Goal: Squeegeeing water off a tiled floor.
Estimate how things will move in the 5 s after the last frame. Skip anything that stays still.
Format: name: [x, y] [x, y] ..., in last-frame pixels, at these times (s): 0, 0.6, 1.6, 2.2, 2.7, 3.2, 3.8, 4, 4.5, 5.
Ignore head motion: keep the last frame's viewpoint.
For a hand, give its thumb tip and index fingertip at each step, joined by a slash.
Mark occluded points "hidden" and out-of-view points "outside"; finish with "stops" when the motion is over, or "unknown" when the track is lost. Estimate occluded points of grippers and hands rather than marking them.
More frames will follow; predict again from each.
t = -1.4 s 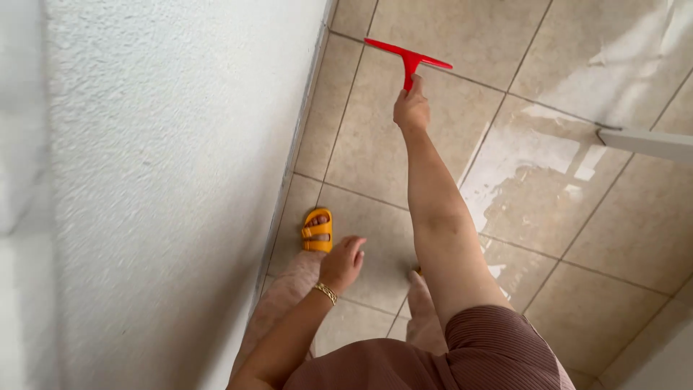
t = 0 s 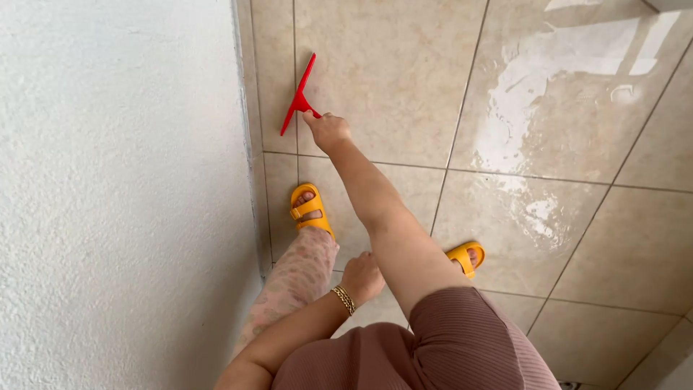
red hand squeegee: [300, 101] [547, 247] [581, 214] [621, 158] [558, 70] [627, 182] [657, 157] [687, 68] [612, 282] [566, 245]
left hand: [382, 272]/[383, 265] [376, 224]/[378, 207] [411, 243]/[412, 226] outside unknown
right hand: [321, 128]/[309, 113] [562, 281]/[555, 260] [588, 247]/[588, 231] [611, 195]/[621, 181] [568, 101]/[559, 87] [622, 224]/[623, 206] [637, 202]/[647, 185] [666, 112]/[651, 107] [600, 311]/[598, 299] [562, 272]/[553, 262]

